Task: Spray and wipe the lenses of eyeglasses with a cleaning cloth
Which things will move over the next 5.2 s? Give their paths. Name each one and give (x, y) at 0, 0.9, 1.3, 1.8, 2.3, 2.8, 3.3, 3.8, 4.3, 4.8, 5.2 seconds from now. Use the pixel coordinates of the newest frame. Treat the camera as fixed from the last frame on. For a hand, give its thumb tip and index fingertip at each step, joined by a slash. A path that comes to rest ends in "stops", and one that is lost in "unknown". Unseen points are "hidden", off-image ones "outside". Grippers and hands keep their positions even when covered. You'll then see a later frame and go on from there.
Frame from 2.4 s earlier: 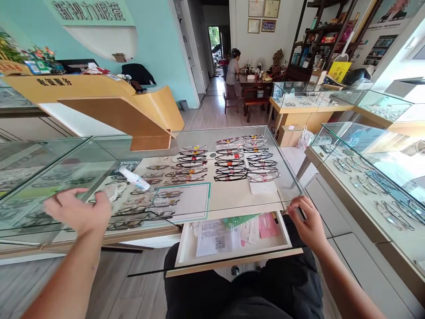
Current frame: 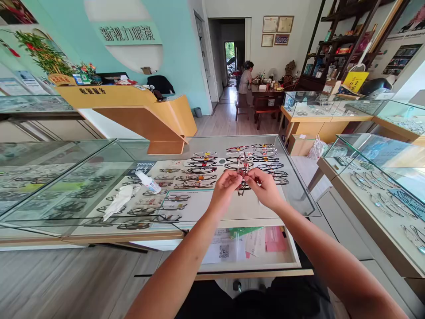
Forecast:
thin-rimmed eyeglasses: (242, 168) (244, 163) (244, 162) (238, 161) (239, 164) (249, 164) (259, 169) (263, 173) (257, 170) (249, 177) (256, 182)
left hand: (242, 175)/(238, 177) (245, 173)/(241, 168) (245, 173)/(240, 169) (239, 171)/(234, 167) (240, 172)/(235, 168) (247, 177)/(243, 172) (251, 179)/(249, 175) (249, 177)/(250, 173) (248, 176)/(247, 171) (255, 186)/(243, 176) (220, 185)/(209, 175)
right hand: (245, 176)/(249, 182) (252, 173)/(247, 167) (253, 172)/(252, 167) (253, 174)/(255, 178) (248, 180)/(242, 169) (258, 172)/(256, 163) (273, 157)/(269, 157) (285, 152)/(273, 153) (272, 157)/(264, 161) (249, 177)/(245, 178) (257, 181)/(253, 180)

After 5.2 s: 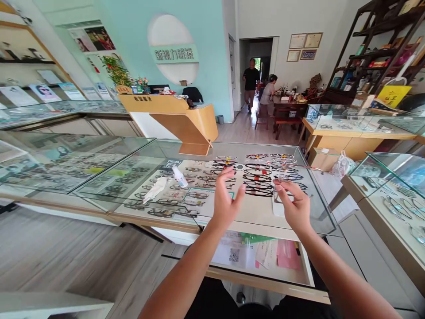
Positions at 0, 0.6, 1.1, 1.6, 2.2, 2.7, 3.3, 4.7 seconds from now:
thin-rimmed eyeglasses: (276, 189) (285, 189) (303, 189) (274, 188) (273, 190) (271, 190) (273, 192) (276, 189)
small white spray bottle: (180, 177) (177, 176) (208, 167) (241, 186) (247, 189) (249, 189) (255, 194) (256, 196)
left hand: (243, 187)/(234, 177) (185, 179)/(178, 178) (216, 168)/(215, 169) (228, 168)/(245, 194) (250, 178)/(254, 183) (252, 180)/(254, 187) (255, 187)/(260, 189) (200, 170)/(185, 163)
right hand: (278, 188)/(273, 187) (284, 197)/(280, 192) (299, 197)/(295, 193) (273, 192)/(267, 192) (272, 190)/(266, 193) (271, 192)/(265, 194) (271, 193)/(265, 196) (275, 192)/(270, 195)

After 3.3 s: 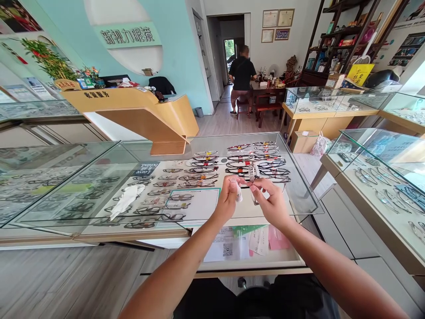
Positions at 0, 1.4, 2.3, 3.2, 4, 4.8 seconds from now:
thin-rimmed eyeglasses: (255, 184) (257, 182) (264, 177) (244, 198) (255, 185) (279, 171)
small white spray bottle: (236, 190) (237, 192) (234, 187) (228, 190) (228, 188) (157, 183)
left hand: (235, 183)/(241, 183) (175, 172)/(154, 167) (248, 195)/(242, 192) (236, 185)/(235, 191) (233, 186)/(236, 189) (164, 177)/(159, 177)
right hand: (252, 186)/(248, 190) (256, 184)/(253, 188) (264, 179)/(258, 183) (244, 199)/(239, 205) (255, 186)/(250, 193) (283, 173)/(278, 174)

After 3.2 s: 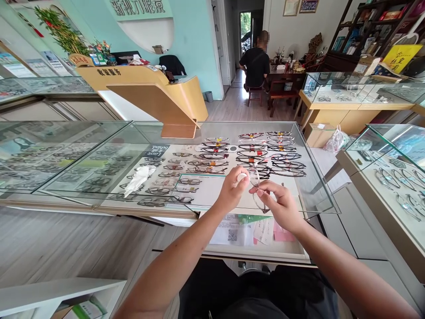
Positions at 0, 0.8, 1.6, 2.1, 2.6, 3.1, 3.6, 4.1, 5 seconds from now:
thin-rimmed eyeglasses: (257, 189) (272, 177) (301, 166) (303, 167) (314, 167) (326, 166) (348, 188) (323, 179) (318, 161)
small white spray bottle: (242, 179) (243, 177) (164, 167) stops
cream cleaning cloth with red logo: (138, 180) (138, 180) (138, 180) (138, 180) (130, 175) (159, 185) (229, 182) (265, 179) (275, 194)
left hand: (249, 174)/(246, 181) (247, 175)/(247, 179) (174, 160)/(169, 159) (149, 162)/(135, 160) (138, 180)/(128, 178) (134, 178)/(133, 173) (218, 178)/(216, 172) (263, 170)/(258, 164) (262, 181)/(262, 178)
right hand: (258, 190)/(252, 196) (271, 178)/(265, 184) (306, 166)/(299, 167) (305, 168)/(300, 170) unknown

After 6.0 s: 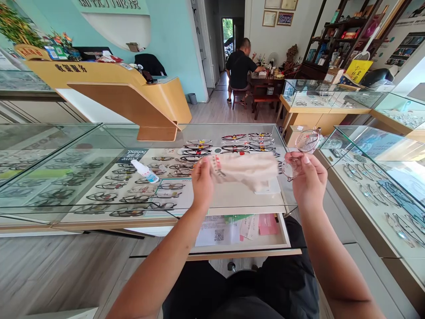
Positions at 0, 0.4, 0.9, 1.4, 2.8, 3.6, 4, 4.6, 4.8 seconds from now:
thin-rimmed eyeglasses: (299, 153) (278, 178) (262, 187) (265, 185) (284, 263) stops
cream cleaning cloth with red logo: (244, 171) (177, 178) (197, 204) (193, 226) (75, 241) (190, 207) (195, 199) (202, 199) (213, 193)
left hand: (207, 156)/(212, 164) (173, 148)/(178, 160) (185, 183)/(183, 196) (181, 189)/(187, 193) (7, 121)/(24, 157) (74, 225)/(87, 198) (55, 198)/(63, 196) (71, 220)/(99, 197) (121, 204)/(135, 195)
right hand: (304, 157)/(295, 157) (273, 177)/(268, 182) (268, 191)/(264, 198) (268, 188)/(267, 194) (192, 228)/(182, 208) (257, 153)/(261, 173) (263, 149)/(267, 165) (268, 133)/(272, 156) (271, 127)/(273, 153)

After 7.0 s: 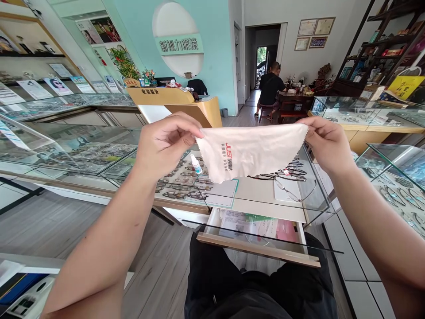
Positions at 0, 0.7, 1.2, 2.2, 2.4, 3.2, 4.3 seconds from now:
cream cleaning cloth with red logo: (251, 152) (252, 154) (250, 156) (242, 163) stops
left hand: (201, 135)/(204, 138) (201, 139)/(208, 144) (198, 145)/(196, 140) (191, 152)/(188, 145) (193, 154)/(191, 147) (193, 157)/(193, 152) (190, 157)/(191, 155)
right hand: (298, 127)/(294, 128) (299, 128)/(293, 127) (307, 128)/(305, 124) (296, 138)/(296, 137) (294, 142)/(293, 141) (297, 147)/(299, 146) (297, 142)/(293, 144)

